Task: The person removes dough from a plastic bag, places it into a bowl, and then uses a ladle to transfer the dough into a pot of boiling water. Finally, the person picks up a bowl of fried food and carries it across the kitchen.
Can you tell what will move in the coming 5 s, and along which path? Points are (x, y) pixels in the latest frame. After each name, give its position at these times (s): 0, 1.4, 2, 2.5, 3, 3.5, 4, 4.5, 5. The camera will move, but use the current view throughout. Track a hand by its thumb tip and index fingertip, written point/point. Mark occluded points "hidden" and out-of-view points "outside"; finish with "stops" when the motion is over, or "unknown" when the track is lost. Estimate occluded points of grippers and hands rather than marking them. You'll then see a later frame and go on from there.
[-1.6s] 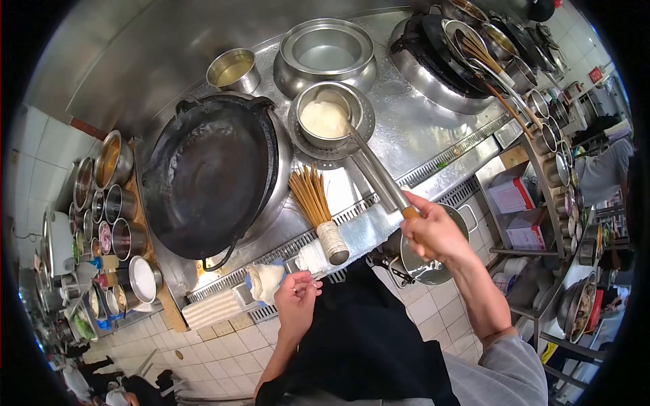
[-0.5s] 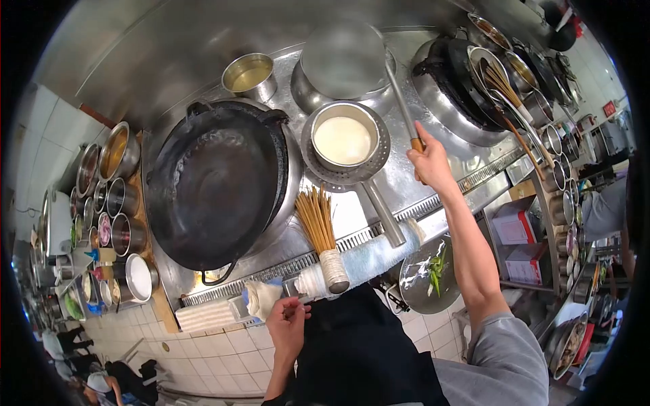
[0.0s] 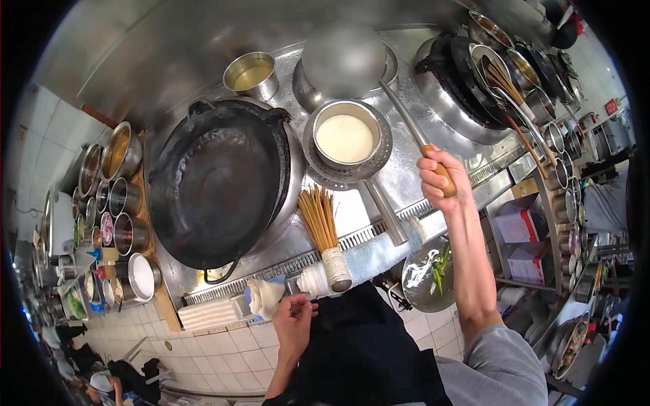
long steel ladle with wooden handle: (401, 110) (389, 198) (404, 176) (394, 201) (428, 197) (401, 156) (256, 88) (382, 88) (500, 142)
left hand: (308, 304)/(306, 298) (306, 315)/(305, 307) (327, 328)/(326, 320) (331, 331)/(332, 323) (352, 322)/(354, 312) (330, 339)/(328, 329) (311, 381)/(306, 375) (324, 321)/(321, 314) (337, 290)/(334, 284)
right hand: (432, 151)/(433, 150) (439, 254)/(426, 230) (444, 268)/(445, 228) (436, 247)/(430, 236) (474, 277)/(460, 241) (441, 259)/(444, 223) (269, 100)/(270, 104) (389, 114)/(389, 119) (494, 179)/(492, 178)

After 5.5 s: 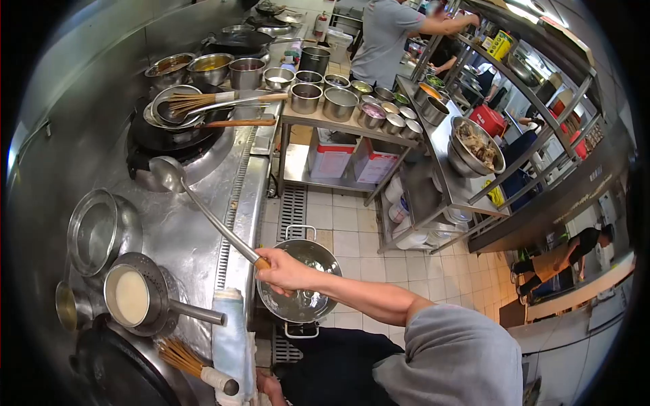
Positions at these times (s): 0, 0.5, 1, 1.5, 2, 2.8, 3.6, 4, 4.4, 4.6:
long steel ladle with wooden handle: (210, 216) (217, 237) (213, 252) (192, 263) (114, 367) outside hidden outside outside outside
left hand: (264, 374)/(256, 370) (266, 376)/(257, 370) (265, 373)/(255, 369) (268, 374)/(260, 370) outside outside outside outside outside outside
right hand: (259, 277)/(249, 260) (281, 296)/(267, 276) (279, 302)/(267, 279) (267, 312)/(251, 297) outside/(189, 389) outside outside outside outside outside

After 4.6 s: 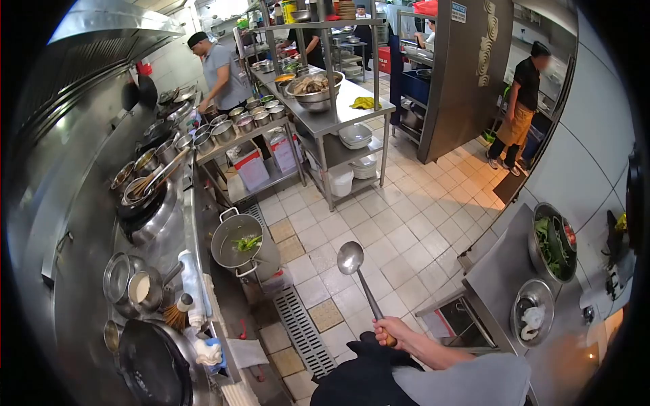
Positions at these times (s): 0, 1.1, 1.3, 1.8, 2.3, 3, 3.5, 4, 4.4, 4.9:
long steel ladle with wooden handle: (366, 288) (388, 292) (390, 289) (391, 283) (385, 278) (402, 290) (353, 264) (257, 293) outside outside
left hand: (274, 398)/(277, 399) (279, 372)/(279, 371) (280, 379)/(279, 378) (303, 405)/outside outside outside outside outside outside unknown
right hand: (374, 323)/(377, 324) (410, 321)/(410, 320) (410, 318)/(409, 319) (404, 310)/(403, 308) (401, 302)/(400, 301) (409, 308)/(408, 306) (381, 287)/(373, 286) (301, 354)/(289, 345) unknown

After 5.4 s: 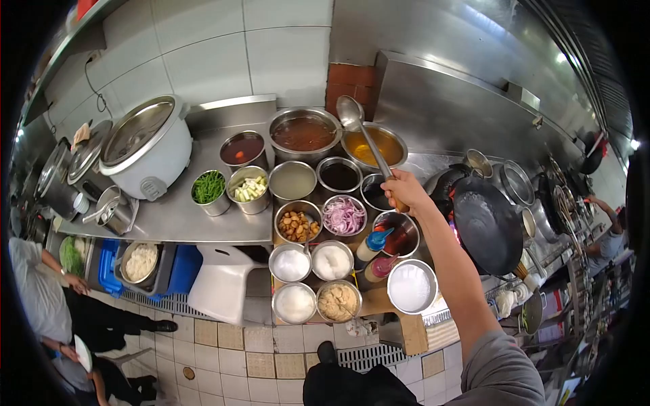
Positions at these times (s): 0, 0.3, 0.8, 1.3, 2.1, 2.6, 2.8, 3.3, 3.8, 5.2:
long steel ladle with wooden handle: (373, 148) (395, 164) (419, 180) (498, 258) (532, 271) (546, 294) (539, 290) stops
left hand: (284, 404)/outside (284, 395)/(285, 399) (288, 387)/(288, 391) (302, 382)/(299, 384) (366, 386)/(366, 389) (450, 357)/(447, 360) (486, 342)/(481, 343) (483, 326)/(484, 311) (481, 327)/(478, 312) (485, 370)/(485, 355)
right hand: (388, 186)/(389, 184) (405, 192)/(407, 192) (452, 203)/(445, 201) (503, 292)/(504, 294) (543, 313)/(539, 304) (553, 325)/(552, 315) (548, 319)/(548, 311) (496, 386)/(499, 387) outside outside

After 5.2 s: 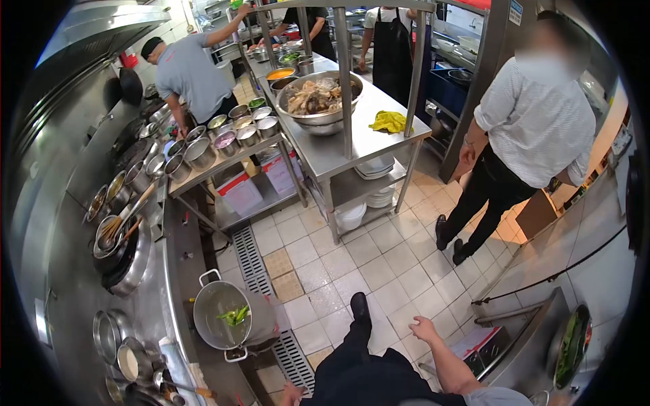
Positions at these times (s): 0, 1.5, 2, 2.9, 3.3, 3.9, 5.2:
left hand: (307, 386)/(288, 379) (416, 78)/(407, 78) (414, 80)/(406, 78) (404, 85)/(405, 89) (404, 83)/(405, 87) (402, 86)/(403, 90) (402, 87)/(401, 93)
right hand: (410, 327)/(415, 319) (486, 214)/(488, 214) (467, 165)/(465, 164) (429, 129)/(424, 130) (446, 118)/(446, 118) (389, 34)/(386, 27) (398, 36)/(394, 26)

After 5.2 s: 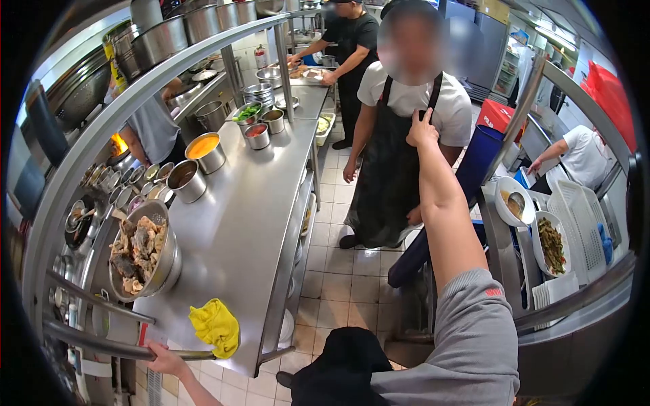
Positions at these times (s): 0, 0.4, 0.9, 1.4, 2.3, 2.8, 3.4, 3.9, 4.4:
left hand: (146, 339)/(148, 341) (146, 339)/(148, 343) (148, 340)/(148, 345) (149, 338)/(148, 343) (160, 352)/(151, 344) (169, 380)/(154, 357) outside outside outside
right hand: (413, 136)/(418, 107) (338, 89)/(339, 61) (307, 76)/(327, 57) (318, 62)/(328, 84) (262, 116)/(284, 90) (236, 146)/(260, 99) (173, 150)/(193, 117) (197, 314)/(198, 307) (154, 375)/(157, 377)

